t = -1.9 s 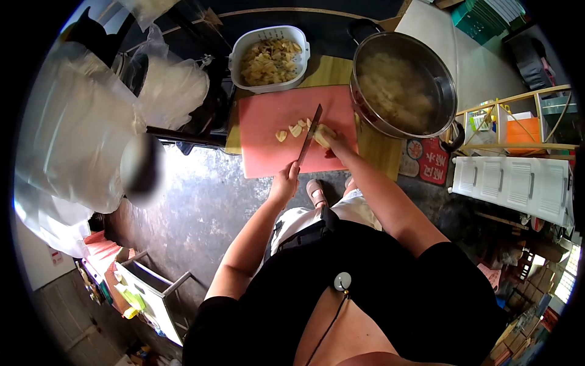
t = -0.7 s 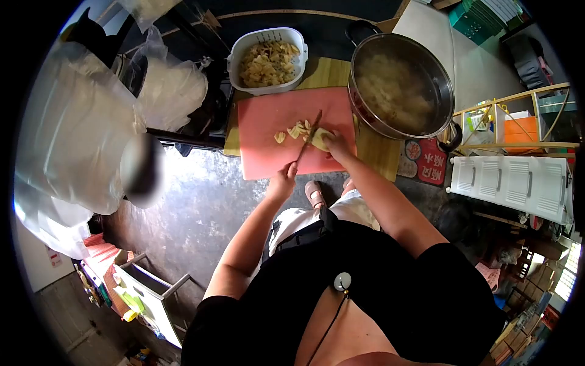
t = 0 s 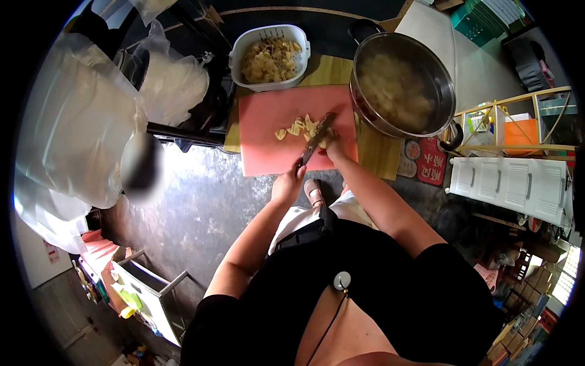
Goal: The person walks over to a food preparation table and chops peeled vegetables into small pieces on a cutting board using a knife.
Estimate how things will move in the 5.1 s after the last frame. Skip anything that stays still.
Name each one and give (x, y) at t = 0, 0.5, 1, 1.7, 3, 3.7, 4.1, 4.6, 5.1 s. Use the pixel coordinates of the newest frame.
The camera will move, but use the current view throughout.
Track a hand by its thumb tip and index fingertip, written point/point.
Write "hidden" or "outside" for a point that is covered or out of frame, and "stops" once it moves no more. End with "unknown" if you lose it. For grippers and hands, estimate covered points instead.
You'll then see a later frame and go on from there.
kitchen cleaver knife: (314, 142) (310, 138) (302, 138) (315, 141) (313, 140) (319, 140) (297, 137) (308, 139) (316, 137)
peeled pale yellow vegetable: (324, 137) (324, 135) (321, 139) (329, 131) (328, 134) (330, 137) (333, 137) (334, 129) (330, 130)
left hand: (302, 167)/(298, 161) (297, 165)/(300, 165) (293, 161)/(297, 164) (303, 168)/(299, 160) (298, 164)/(301, 166) (305, 166)/(304, 161) (291, 163)/(296, 167) (295, 157)/(300, 166) (302, 163)/(300, 156)
right hand: (323, 131)/(325, 132) (329, 127)/(324, 130) (316, 132)/(321, 132) (321, 132)/(331, 127) (324, 140)/(333, 125) (330, 131)/(332, 132) (335, 131)/(338, 132) (330, 134)/(340, 123) (326, 128)/(333, 127)

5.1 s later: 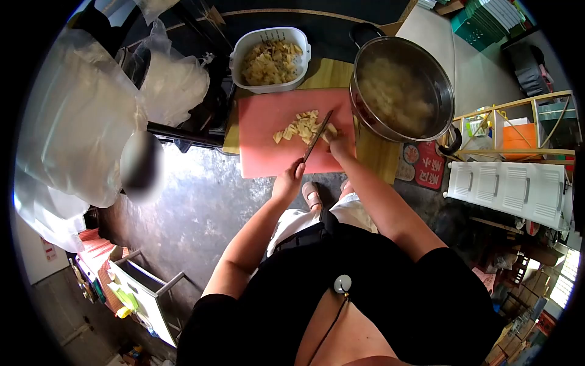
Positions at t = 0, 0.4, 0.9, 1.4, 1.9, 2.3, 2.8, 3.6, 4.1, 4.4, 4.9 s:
kitchen cleaver knife: (315, 140) (318, 140) (297, 137) (319, 143) (306, 137) (325, 145) (303, 140) (310, 142) (326, 147) (319, 144) (311, 142)
left hand: (301, 166)/(299, 159) (303, 166)/(304, 165) (291, 161)/(295, 165) (306, 167)/(304, 162) (293, 165)/(299, 168) (311, 171)/(306, 161) (296, 161)/(300, 167) (302, 165)/(297, 159) (310, 174)/(308, 168) (305, 168)/(307, 169) (303, 166)/(301, 160)
right hand: (325, 131)/(332, 130) (331, 129)/(330, 132) (332, 130)/(329, 139) (327, 133)/(331, 134) (332, 134)/(334, 134) (335, 129)/(330, 136) (328, 145)/(334, 130) (328, 141)/(335, 136) (332, 141)/(338, 136) (327, 140)/(335, 128) (325, 140)/(333, 133)

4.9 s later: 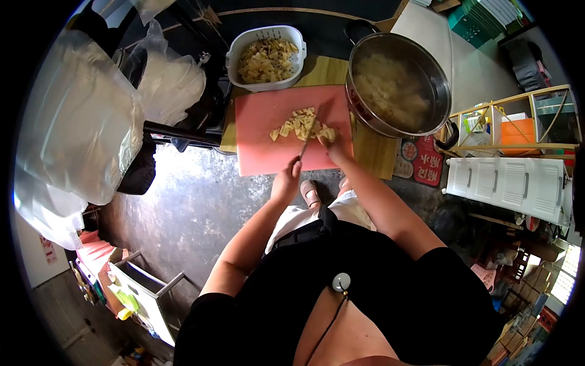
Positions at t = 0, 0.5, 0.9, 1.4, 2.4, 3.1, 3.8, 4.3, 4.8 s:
kitchen cleaver knife: (307, 138) (316, 143) (311, 140) (316, 141) (312, 140) (305, 137) (313, 140) (308, 137) (320, 144)
left hand: (299, 162)/(298, 156) (303, 165)/(305, 170) (299, 164)/(299, 164) (301, 160)/(303, 169) (298, 160)/(301, 171) (297, 160)/(297, 157) (298, 162)/(304, 174) (295, 162)/(297, 163) (306, 168)/(304, 161)
right hand: (322, 136)/(329, 129) (327, 139)/(333, 133) (329, 141)/(333, 133) (334, 138)/(344, 129) (322, 142)/(331, 131) (329, 135)/(329, 133) (337, 132)/(339, 125) (326, 139)/(330, 133) (322, 139)/(325, 131)

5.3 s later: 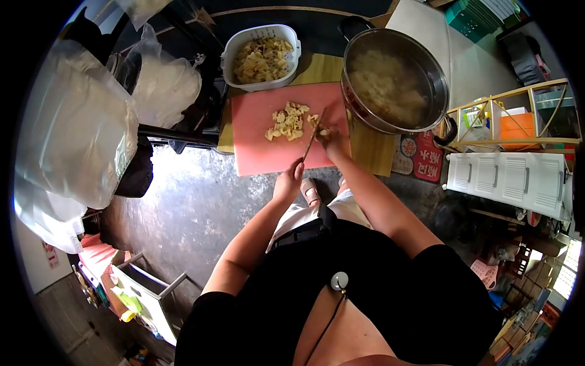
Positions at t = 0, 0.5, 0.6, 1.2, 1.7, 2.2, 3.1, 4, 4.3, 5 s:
right hand: (318, 134)/(329, 131) (325, 134)/(329, 127) (324, 137)/(329, 132) (323, 143)/(326, 134) (319, 146)/(324, 139) (321, 143)/(333, 134) (323, 137)/(330, 130) (321, 137)/(326, 126) (326, 136)/(332, 132) (327, 139)/(332, 130)

